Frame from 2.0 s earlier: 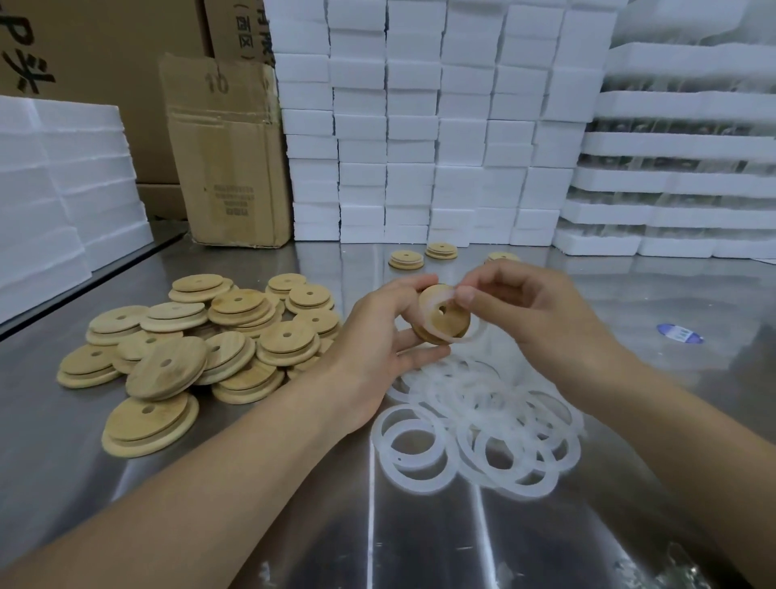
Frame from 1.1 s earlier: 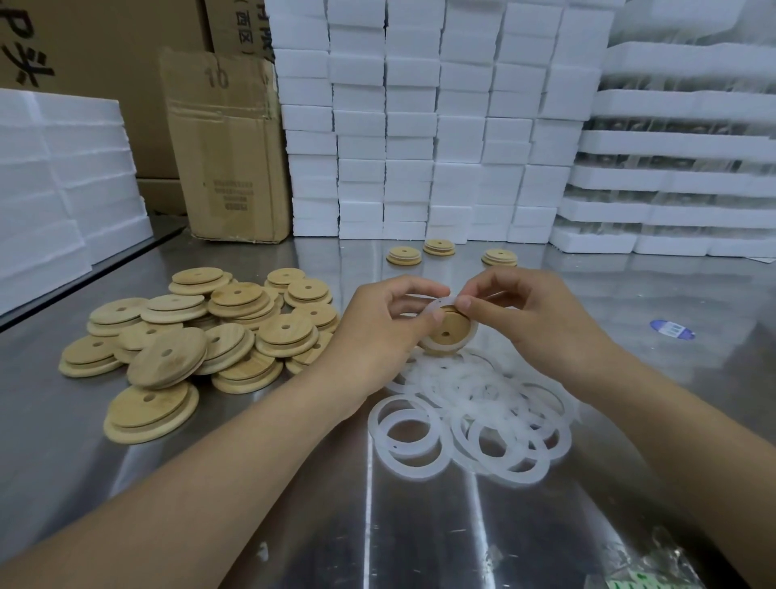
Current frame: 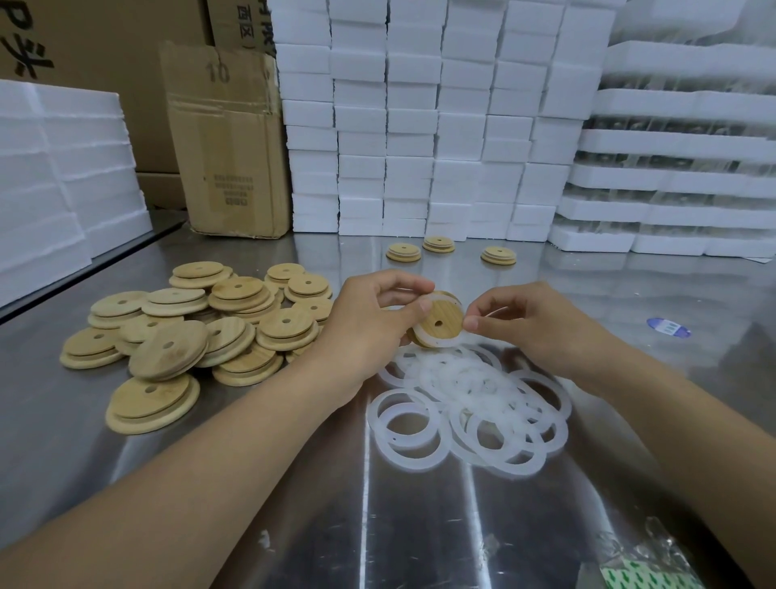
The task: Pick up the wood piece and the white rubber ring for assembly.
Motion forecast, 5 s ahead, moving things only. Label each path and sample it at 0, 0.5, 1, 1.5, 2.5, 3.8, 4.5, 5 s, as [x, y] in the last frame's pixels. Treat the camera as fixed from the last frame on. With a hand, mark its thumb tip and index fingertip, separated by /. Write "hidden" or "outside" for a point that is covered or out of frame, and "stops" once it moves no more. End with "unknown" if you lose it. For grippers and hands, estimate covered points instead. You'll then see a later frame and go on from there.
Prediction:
round wooden lid with hole: [439, 321] [438, 321] [434, 299] [431, 320] [430, 322] [442, 332] [443, 332] [429, 303]
white rubber ring: [440, 319] [437, 323] [435, 302] [435, 320] [431, 325] [443, 330] [444, 331] [430, 308]
left hand: [427, 300]/[431, 286] [427, 301]/[431, 289] [423, 302]/[428, 266] [450, 298]/[443, 291] [428, 299]/[428, 294] [441, 306]/[448, 290] [442, 312]/[441, 303] [418, 285]/[416, 279]
right hand: [462, 321]/[468, 331] [455, 350]/[465, 355] [471, 289]/[460, 309] [454, 303]/[458, 305] [451, 344]/[456, 350] [467, 300]/[466, 304] [469, 299]/[471, 327] [459, 299]/[451, 340]

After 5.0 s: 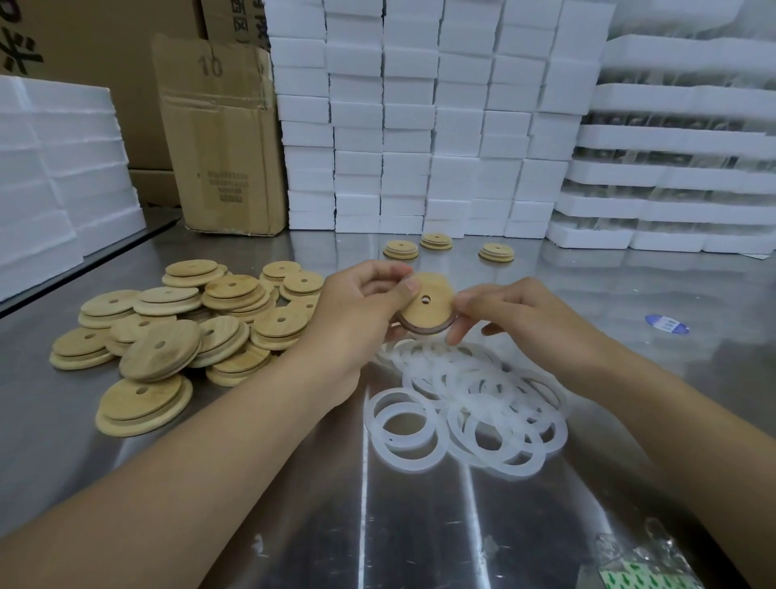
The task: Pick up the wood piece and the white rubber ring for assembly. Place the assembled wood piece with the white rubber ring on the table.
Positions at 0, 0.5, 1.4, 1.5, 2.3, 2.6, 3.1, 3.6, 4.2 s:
round wooden lid with hole: [426, 301] [426, 298] [446, 295] [445, 300] [497, 316] [492, 318] [423, 257] stops
round wooden lid with hole: hidden hidden hidden hidden hidden hidden hidden [383, 316] [382, 296]
left hand: [415, 282]/[413, 276] [411, 280]/[407, 272] [427, 293]/[436, 276] [429, 296]/[437, 280] [397, 281]/[409, 269] [395, 286]/[412, 276] [400, 288]/[419, 281] [388, 318]/[396, 301] [396, 314]/[393, 265]
right hand: [457, 296]/[449, 338] [457, 288]/[454, 280] [465, 289]/[445, 271] [461, 293]/[458, 282] [511, 305]/[525, 311] [504, 308]/[503, 303] [484, 325]/[459, 280] [478, 324]/[466, 322] [469, 302]/[476, 310]

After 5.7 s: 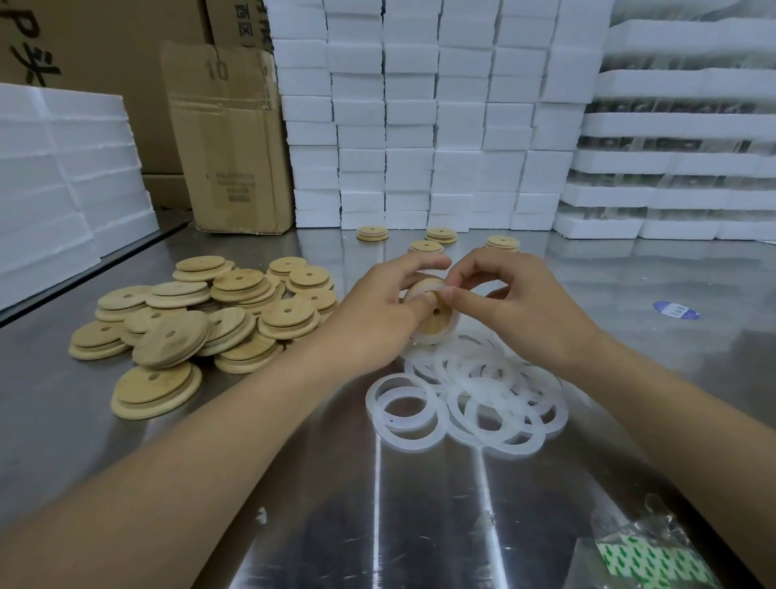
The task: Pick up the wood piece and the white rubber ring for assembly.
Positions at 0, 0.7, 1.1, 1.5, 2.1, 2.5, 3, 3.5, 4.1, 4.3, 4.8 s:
round wooden lid with hole: [432, 312] [430, 319] [429, 318] [423, 318] [418, 317] [424, 316] [436, 316] [435, 316] [440, 314] [439, 315] [447, 311]
left hand: [428, 292]/[443, 261] [439, 295]/[443, 287] [428, 289]/[436, 279] [417, 288]/[426, 278] [409, 288]/[417, 279] [419, 289]/[429, 279] [427, 296]/[421, 286] [412, 298]/[410, 298] [424, 319]/[412, 325] [414, 333]/[405, 334] [428, 311]/[413, 321]
right hand: [443, 290]/[447, 298] [446, 289]/[450, 294] [447, 292]/[452, 298] [450, 296]/[456, 304] [452, 324]/[456, 327] [446, 315]/[453, 308] [442, 306]/[450, 296] [444, 308]/[448, 299] [449, 306]/[456, 302] [450, 304]/[457, 300] [451, 311]/[448, 306]

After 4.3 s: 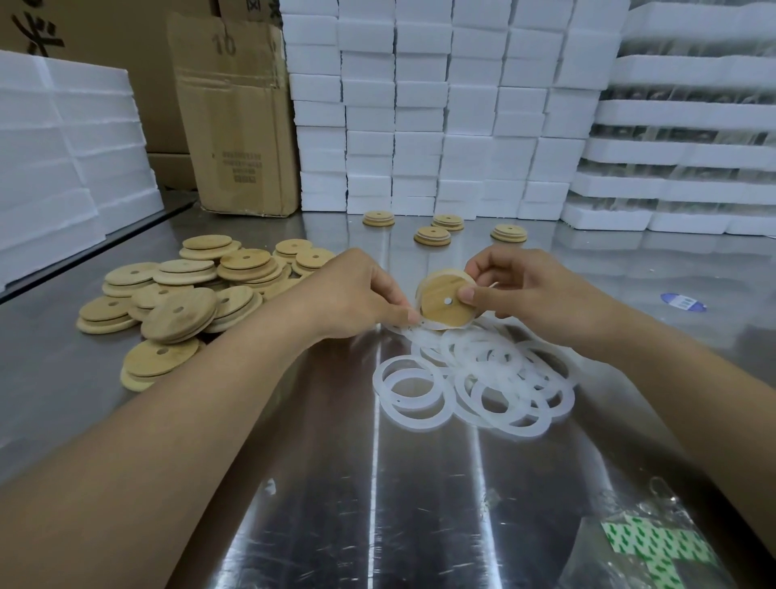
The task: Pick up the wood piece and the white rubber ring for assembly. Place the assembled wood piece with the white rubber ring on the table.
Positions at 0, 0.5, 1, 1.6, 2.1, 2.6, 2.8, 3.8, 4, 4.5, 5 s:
round wooden lid with hole: [447, 299] [455, 295] [459, 300] [459, 285] [459, 270] [437, 271] [422, 298] [521, 293] [517, 293] [484, 232] [484, 232]
white rubber ring: [444, 301] [453, 296] [454, 297] [457, 284] [460, 276] [439, 276] hidden hidden hidden hidden hidden
round wooden lid with hole: [283, 290] [283, 290] [283, 290] [283, 290] [283, 290] [283, 290] [283, 290] [283, 290] [283, 290] [283, 290] [361, 290]
left hand: [422, 317]/[412, 318] [436, 294]/[421, 305] [423, 302]/[419, 308] [431, 298]/[429, 303] [437, 294]/[427, 265] [454, 274]/[448, 261] [426, 262]/[438, 243] [397, 249]/[412, 245] [398, 251]/[414, 246] [393, 255]/[406, 256] [366, 303]/[392, 277]
right hand: [459, 288]/[465, 285] [459, 295]/[457, 290] [461, 290]/[449, 287] [465, 281]/[459, 271] [469, 290]/[465, 268] [461, 282]/[467, 261] [476, 262]/[478, 263] [531, 284]/[540, 287] [519, 274]/[523, 269] [491, 299]/[505, 266] [492, 298]/[495, 284]

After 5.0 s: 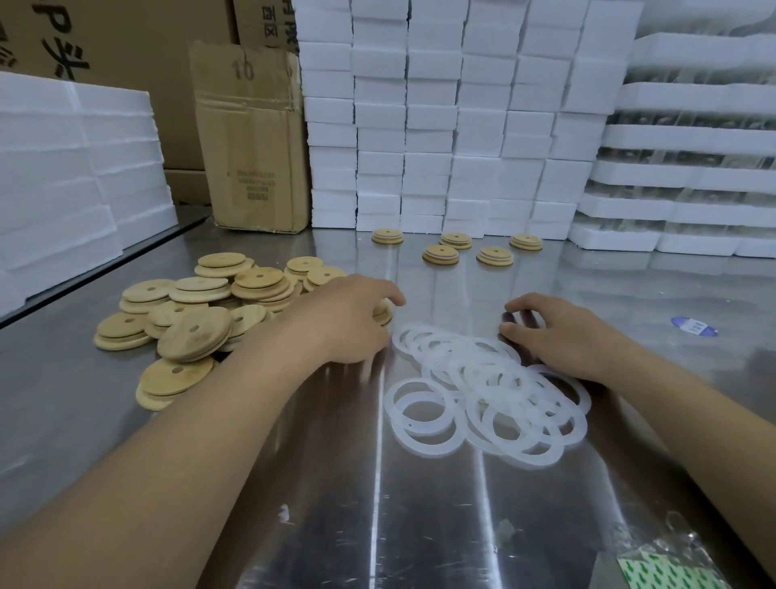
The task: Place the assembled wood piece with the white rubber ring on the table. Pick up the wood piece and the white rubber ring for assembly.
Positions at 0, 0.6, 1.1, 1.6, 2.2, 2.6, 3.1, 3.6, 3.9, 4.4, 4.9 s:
round wooden lid with hole: [373, 312] [378, 308] [402, 283] [419, 291] [456, 297] [461, 294] [466, 310] [459, 313] stops
white rubber ring: [420, 406] [420, 406] [420, 406] [430, 412] [466, 300] [464, 300] [465, 312] [459, 314] stops
left hand: [376, 324]/[402, 297] [386, 304]/[383, 278] [405, 298]/[396, 238] [413, 290]/[418, 269] [442, 290]/[449, 271] [452, 292]/[465, 262] [452, 294]/[461, 284] [444, 302]/[442, 304] [437, 306]/[436, 305] stops
right hand: [501, 319]/[504, 305] [461, 320]/[453, 319] [423, 384]/[419, 379] [419, 383]/[418, 386] [471, 278]/[469, 272] [473, 277]/[473, 279] [476, 284]/[477, 289] [477, 288]/[478, 300] [475, 289]/[476, 302] [475, 297]/[477, 307] [485, 302]/[485, 310]

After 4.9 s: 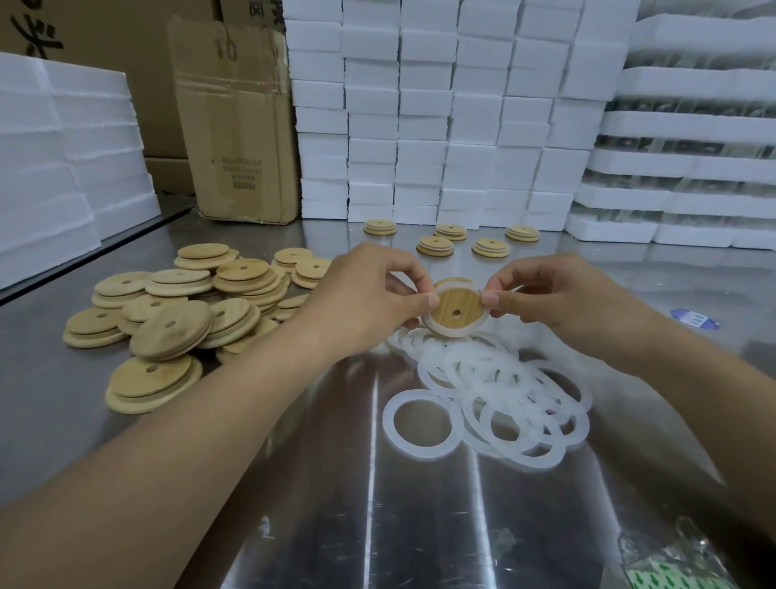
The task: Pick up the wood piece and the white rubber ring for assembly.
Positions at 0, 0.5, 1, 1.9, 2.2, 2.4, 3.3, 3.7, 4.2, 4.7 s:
round wooden lid with hole: [455, 308] [453, 307] [453, 308] [452, 309] [449, 307] [447, 307] [438, 294] [439, 306] [443, 306] [437, 295]
white rubber ring: [456, 310] [454, 307] [455, 312] [453, 311] [451, 309] [448, 309] [443, 296] [444, 306] [447, 309] [439, 297]
left hand: [437, 300]/[429, 302] [435, 291]/[432, 295] [431, 297]/[424, 304] [427, 304]/[420, 302] [426, 303]/[420, 302] [423, 304]/[418, 303] [438, 313]/[441, 276] [451, 303]/[450, 280] [451, 302]/[449, 280] [446, 293]/[440, 272]
right hand: [483, 295]/[482, 303] [480, 293]/[488, 298] [479, 290]/[485, 302] [481, 298]/[485, 304] [480, 305]/[481, 311] [477, 310]/[482, 318] [466, 300]/[464, 291] [460, 294]/[458, 276] [482, 301]/[478, 277] [466, 297]/[471, 287]

